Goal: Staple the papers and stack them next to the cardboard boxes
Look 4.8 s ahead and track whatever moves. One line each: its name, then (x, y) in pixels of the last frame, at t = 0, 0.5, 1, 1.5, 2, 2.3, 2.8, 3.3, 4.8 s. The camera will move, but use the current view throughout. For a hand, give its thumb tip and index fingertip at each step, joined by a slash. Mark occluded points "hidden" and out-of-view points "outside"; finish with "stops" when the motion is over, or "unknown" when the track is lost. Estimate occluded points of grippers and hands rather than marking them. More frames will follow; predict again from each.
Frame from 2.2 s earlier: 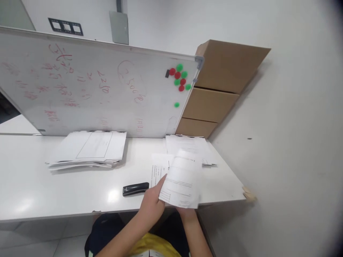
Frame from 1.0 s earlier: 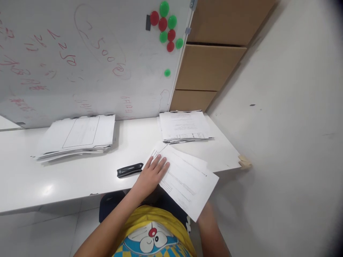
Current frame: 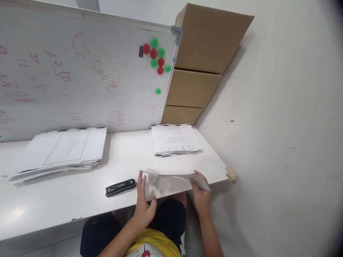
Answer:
black stapler: (121, 187) (121, 187) (124, 189) (123, 187) (121, 189) (122, 186) (114, 186) (72, 215) (72, 215)
set of papers with faint text: (173, 184) (177, 184) (163, 199) (160, 202) (159, 202) (158, 203) (161, 193) (171, 142) (173, 141)
set of papers with a printed box: (67, 148) (67, 148) (67, 148) (67, 148) (67, 148) (67, 148) (67, 148) (65, 152) (134, 165)
left hand: (151, 194)/(145, 176) (158, 188)/(163, 186) (126, 193)/(126, 182) (125, 190)/(127, 180) (125, 191)/(129, 180) (127, 191)/(130, 181) (120, 190)/(123, 175) (86, 168)/(87, 157) (132, 179)/(141, 164)
right hand: (192, 180)/(194, 173) (192, 182)/(190, 181) (180, 196)/(179, 195) (177, 198)/(176, 195) (176, 197)/(175, 195) (175, 196)/(174, 194) (179, 180)/(176, 179) (182, 134)/(187, 130) (150, 165)/(148, 162)

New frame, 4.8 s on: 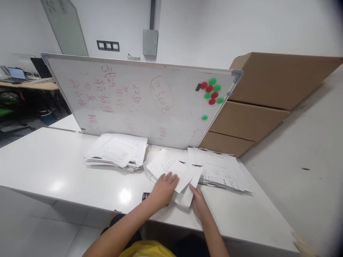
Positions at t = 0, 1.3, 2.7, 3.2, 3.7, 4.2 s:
black stapler: (147, 196) (163, 196) (164, 194) (165, 197) (161, 198) (160, 199)
set of papers with a printed box: (173, 176) hidden (186, 204) (187, 202) (206, 172) (218, 167)
left hand: (169, 189)/(180, 178) (161, 201)/(163, 193) (163, 199)/(166, 191) (163, 201)/(166, 192) (161, 201)/(164, 189) (159, 201)/(163, 190)

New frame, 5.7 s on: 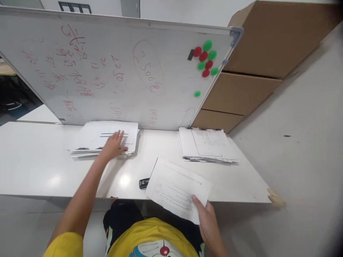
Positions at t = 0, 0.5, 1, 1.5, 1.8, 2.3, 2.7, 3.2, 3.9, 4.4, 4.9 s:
black stapler: (145, 183) (145, 183) (145, 183) (145, 183) (145, 183) (156, 180) (157, 181) (159, 179) (155, 180) (152, 181) (152, 181)
set of papers with two dark stripes: (178, 190) (173, 182) (208, 190) (214, 192) (216, 194) (192, 193) (192, 198) (192, 195) (208, 138) (205, 141) (205, 141)
set of papers with lines of text: hidden hidden hidden hidden hidden hidden hidden hidden hidden (105, 136) (121, 145)
left hand: (127, 146)/(128, 135) (169, 190)/(178, 181) (173, 194)/(168, 175) (180, 187)/(188, 177) (180, 189)/(185, 181) (159, 182)/(163, 173) (162, 184)/(165, 175) (162, 182)/(165, 176) (156, 177)/(159, 175) (128, 159)/(124, 149) (128, 161)/(139, 154)
right hand: (193, 194)/(191, 190) (201, 191)/(192, 183) (214, 194)/(212, 191) (226, 198)/(227, 196) (223, 201)/(224, 198) (208, 198)/(206, 192) (208, 202)/(205, 195) (207, 198)/(204, 191) (221, 140)/(219, 137) (232, 161)/(237, 155) (191, 168)/(187, 169)

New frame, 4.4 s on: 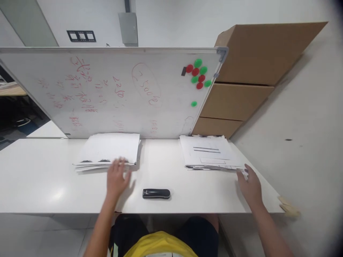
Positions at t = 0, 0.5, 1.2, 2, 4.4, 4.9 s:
set of papers with lines of text: (110, 148) (125, 156) (136, 154) (169, 156) (153, 173) (195, 185)
left hand: (132, 170)/(128, 160) (133, 172)/(142, 164) (112, 172)/(115, 158) (112, 165)/(107, 150) (129, 178)/(134, 179) (177, 201)/(176, 195)
right hand: (237, 169)/(242, 162) (195, 177)/(191, 178) (163, 159)/(163, 158) (196, 163)/(196, 160) (194, 202)/(174, 184) (202, 197)/(200, 182)

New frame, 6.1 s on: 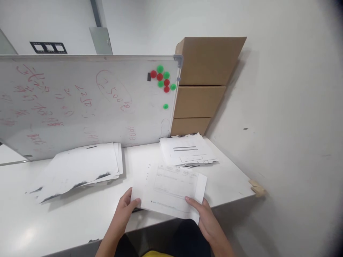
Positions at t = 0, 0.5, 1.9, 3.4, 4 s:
black stapler: (137, 209) (137, 209) (137, 209) (141, 202) (134, 205)
set of papers with lines of text: (173, 191) (169, 191) (160, 182) (185, 221) (180, 220)
left hand: (140, 196)/(141, 187) (141, 198)/(146, 191) (151, 204)/(152, 189) (144, 207)/(146, 198) (149, 215)/(155, 199)
right hand: (187, 195)/(188, 185) (186, 191)/(185, 186) (166, 211)/(171, 190) (194, 215)/(190, 204) (190, 214)/(187, 206)

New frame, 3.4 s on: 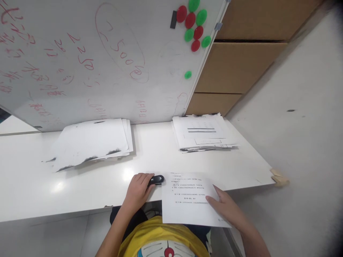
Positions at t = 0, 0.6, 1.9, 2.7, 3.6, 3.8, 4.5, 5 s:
black stapler: (152, 181) (144, 182) (149, 188) stops
set of papers with lines of text: (194, 199) (188, 196) (204, 134) (207, 129) stops
blank white sheet: hidden hidden (85, 145) (153, 178) (199, 170) (202, 171) (210, 163) (195, 169)
blank white sheet: hidden hidden hidden (82, 146) (88, 140) (90, 141) (113, 97) (152, 152)
left hand: (153, 184)/(155, 175) (159, 192)/(166, 178) (127, 176)/(132, 163) (144, 201)/(153, 198) (100, 142)/(101, 144) (105, 145)/(101, 151) (92, 155)/(103, 151) (140, 172)/(141, 166)
right hand: (205, 195)/(201, 184) (201, 194)/(197, 185) (216, 138)/(224, 126) (176, 179)/(185, 163) (214, 175)/(217, 176) (219, 176)/(222, 176) (224, 172)/(232, 160) (212, 173)/(211, 165)

